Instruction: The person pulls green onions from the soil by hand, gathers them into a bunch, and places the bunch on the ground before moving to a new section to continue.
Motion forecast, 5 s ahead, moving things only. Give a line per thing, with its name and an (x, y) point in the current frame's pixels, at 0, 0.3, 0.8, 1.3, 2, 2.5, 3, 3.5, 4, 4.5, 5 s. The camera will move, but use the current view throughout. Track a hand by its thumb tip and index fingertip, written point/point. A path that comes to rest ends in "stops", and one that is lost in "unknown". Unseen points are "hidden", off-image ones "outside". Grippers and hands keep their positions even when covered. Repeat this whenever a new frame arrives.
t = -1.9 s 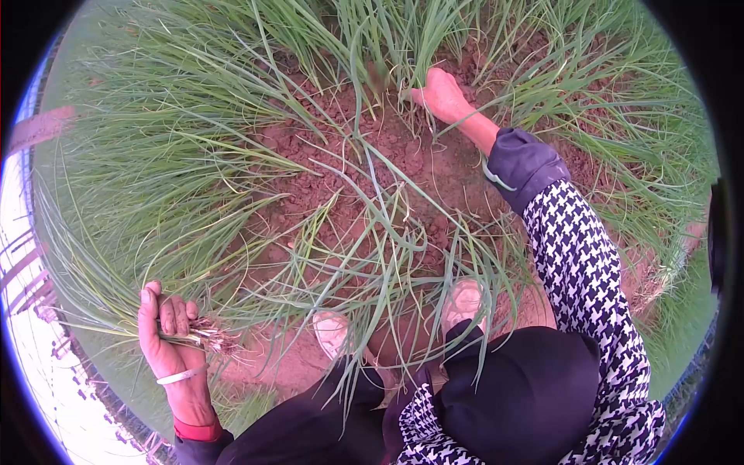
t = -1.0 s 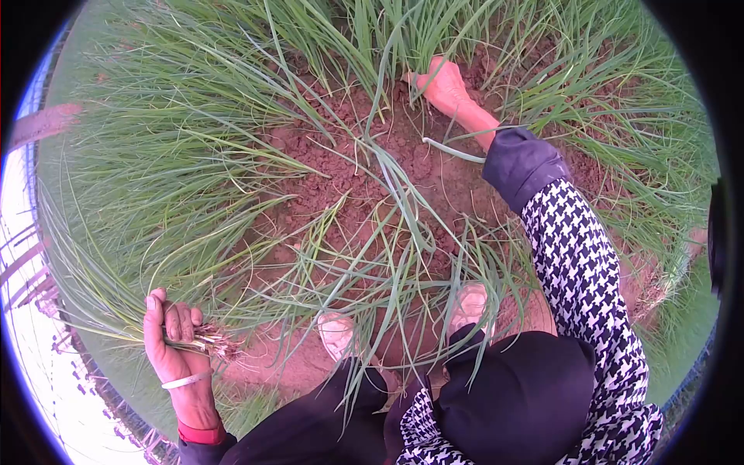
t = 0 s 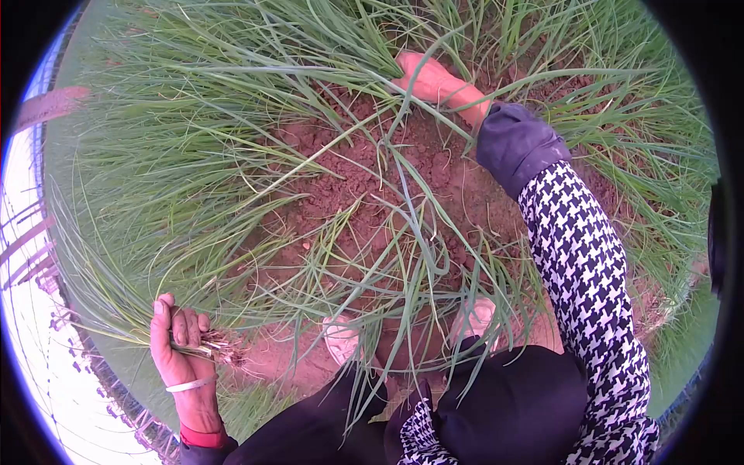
bunch of green onions: (142, 329) (139, 327) (140, 309) (117, 296) (149, 296) (151, 299) (149, 292) (147, 287) (151, 285) (148, 307) (149, 319)
handful of green onions: (386, 60) (437, 35) (150, 125) hidden hidden hidden hidden hidden hidden hidden hidden
handful of green onions: hidden hidden hidden hidden hidden (494, 42) (504, 26) (515, 42) (552, 59) (521, 25) (532, 18)
left hand: (152, 304)/(166, 295) (150, 300)/(166, 291) (157, 339)/(166, 232) (131, 273)/(139, 256) (165, 277)/(172, 270) (170, 282)/(178, 273) (170, 275)/(177, 267) (170, 269)/(176, 261) (172, 268)/(178, 261) (167, 290)/(174, 287) (165, 304)/(173, 301)
right hand: (390, 87)/(394, 77) (413, 48)/(414, 45) (228, 168)/(265, 141) (606, 23)/(582, 16) (467, 69)/(467, 64) (479, 56)/(483, 54) (486, 41)/(491, 39) (498, 63)/(500, 63) (521, 53)/(522, 57) (499, 30)/(498, 38) (503, 24)/(507, 26)

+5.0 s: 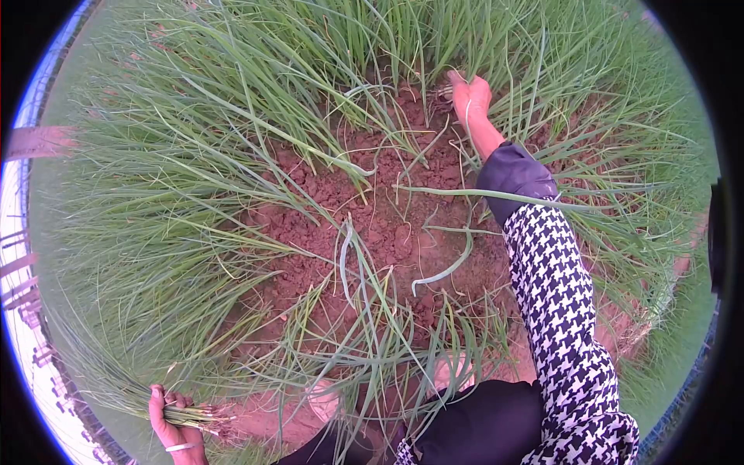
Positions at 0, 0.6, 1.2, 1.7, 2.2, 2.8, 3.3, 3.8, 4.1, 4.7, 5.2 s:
bunch of green onions: (139, 402) (141, 410) (138, 404) (135, 398) (150, 390) (135, 395) (136, 391) (137, 390) (136, 387) (140, 389) (149, 399)
handful of green onions: (477, 64) (411, 51) (431, 63) (513, 19) hidden hidden hidden hidden hidden hidden hidden
handful of green onions: hidden hidden hidden hidden hidden hidden (339, 151) (326, 128) (315, 129) (302, 161) (296, 160)
left hand: (152, 390)/(158, 387) (153, 398)/(159, 395) (153, 391)/(158, 386) (147, 382)/(151, 367) (175, 393)/(190, 352) (149, 383)/(154, 369) (150, 381)/(154, 370) (152, 381)/(156, 371) (153, 379)/(157, 368) (154, 381)/(158, 371) (161, 392)/(166, 386)
right hand: (445, 78)/(451, 79) (401, 76)/(410, 67) (421, 82)/(423, 80) (488, 19)/(473, 23) (250, 423)/(202, 377) (431, 125)/(421, 121) (392, 145)/(369, 140) (362, 134)/(354, 122) (338, 132)/(331, 128) (324, 137)/(317, 136) (309, 130)/(311, 124)

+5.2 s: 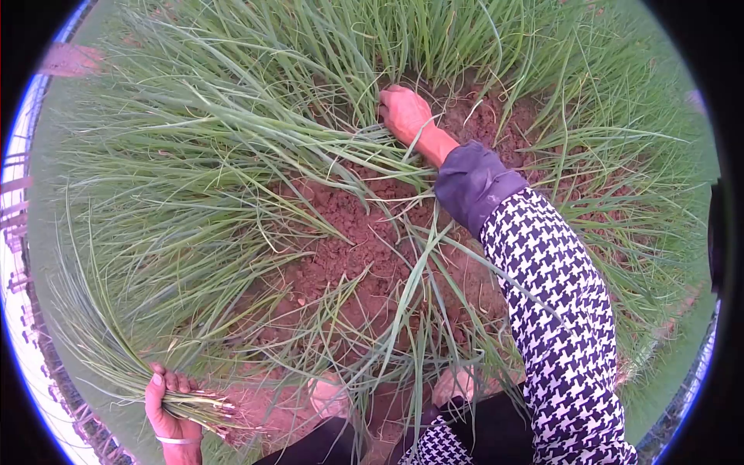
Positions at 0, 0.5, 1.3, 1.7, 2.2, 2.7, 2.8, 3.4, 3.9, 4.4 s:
bunch of green onions: (136, 382) (131, 378) (128, 407) (129, 407) (130, 401) (131, 408) (132, 407) (131, 409) (132, 411) (136, 424)
handful of green onions: (358, 135) (357, 144) (397, 66) (365, 65) (424, 64) (456, 63) (471, 69) (444, 58) (445, 46) (437, 44)
left hand: (153, 376)/(158, 367) (153, 372)/(158, 361) (147, 404)/(151, 393) (146, 401)/(150, 392) (145, 401)/(150, 392) (147, 406)/(151, 394) (147, 405)/(151, 394) (147, 405)/(152, 394) (147, 406)/(151, 395) (147, 415)/(151, 406)
right hand: (382, 108)/(385, 103) (387, 132)/(386, 125) (385, 85)/(394, 86) (369, 80)/(370, 72) (424, 86)/(429, 85) (437, 79)/(443, 86) (444, 80)/(447, 87) (433, 75)/(439, 70) (432, 67)/(439, 63) (419, 62)/(430, 62)

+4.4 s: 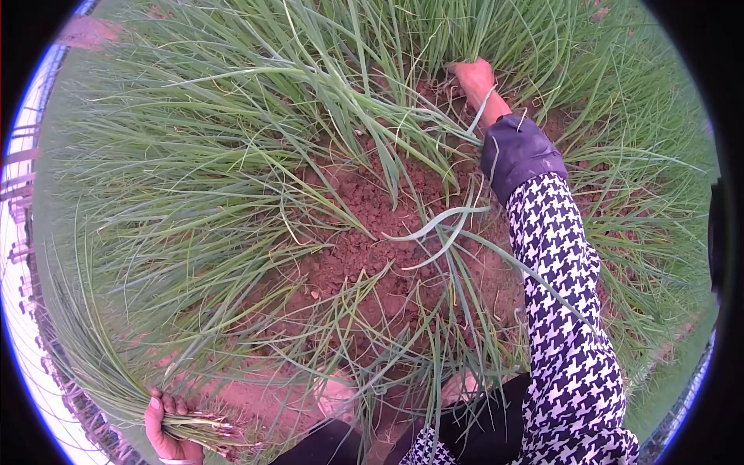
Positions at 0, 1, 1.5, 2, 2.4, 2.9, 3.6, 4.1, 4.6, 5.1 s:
bunch of green onions: (135, 406) (130, 409) (131, 398) (185, 273) (472, 157) (678, 275) (649, 270) hidden hidden hidden
handful of green onions: (468, 49) (473, 51) (493, 11) hidden hidden hidden hidden hidden hidden hidden
left hand: (149, 398)/(154, 389) (141, 408)/(146, 396) (146, 411)/(149, 396) (309, 373)/(313, 291) (522, 179)/(530, 141) (664, 294)/(669, 215) (295, 221)/(282, 202) (285, 327)/(289, 318) (333, 340)/(337, 342) (305, 307)/(301, 304)
right hand: (450, 65)/(460, 66) (458, 62)/(456, 71) (478, 26)/(471, 35) (669, 150)/(613, 160) (569, 269)/(575, 210) (669, 261)/(677, 246) (665, 232)/(677, 227) (568, 164)/(566, 139) (398, 241)/(385, 229) (389, 225)/(386, 210)

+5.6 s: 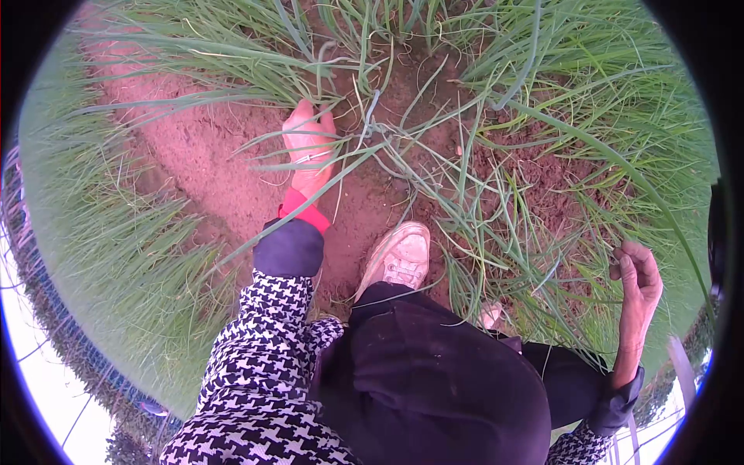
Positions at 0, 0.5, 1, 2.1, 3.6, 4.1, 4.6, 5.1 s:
bunch of green onions: hidden hidden hidden hidden (226, 65) (220, 67) (239, 61) (197, 76)
left hand: (325, 110)/(315, 110) (312, 116)/(306, 115) (321, 160)/(321, 154) (265, 156)/(263, 154) (280, 68)/(276, 58) (267, 79)/(269, 67) (281, 97)/(286, 83) (243, 73)/(231, 67)
right hand: (625, 257)/(624, 244) (628, 260)/(627, 252) (620, 305)/(631, 289) (558, 313)/(559, 310) (541, 205)/(542, 195) (543, 204)/(544, 194) (544, 200)/(544, 188) (543, 195)/(542, 184)

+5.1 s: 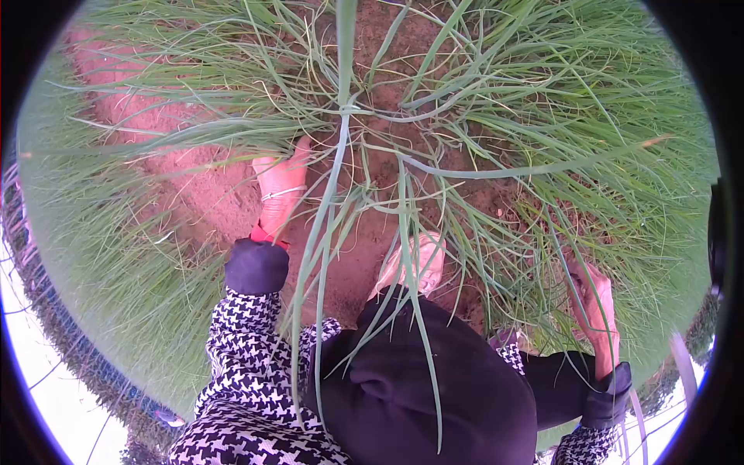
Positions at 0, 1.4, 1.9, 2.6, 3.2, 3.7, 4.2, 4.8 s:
bunch of green onions: (253, 139) (292, 90) (326, 75) (287, 95) (256, 120) (288, 85) (263, 100) (217, 120)
left hand: (309, 141)/(291, 130) (317, 107)/(302, 107) (337, 106)/(323, 92) (332, 118)/(325, 107) (291, 131)/(279, 128) (310, 104)/(293, 102) (298, 113)/(290, 112) (252, 128)/(243, 126)

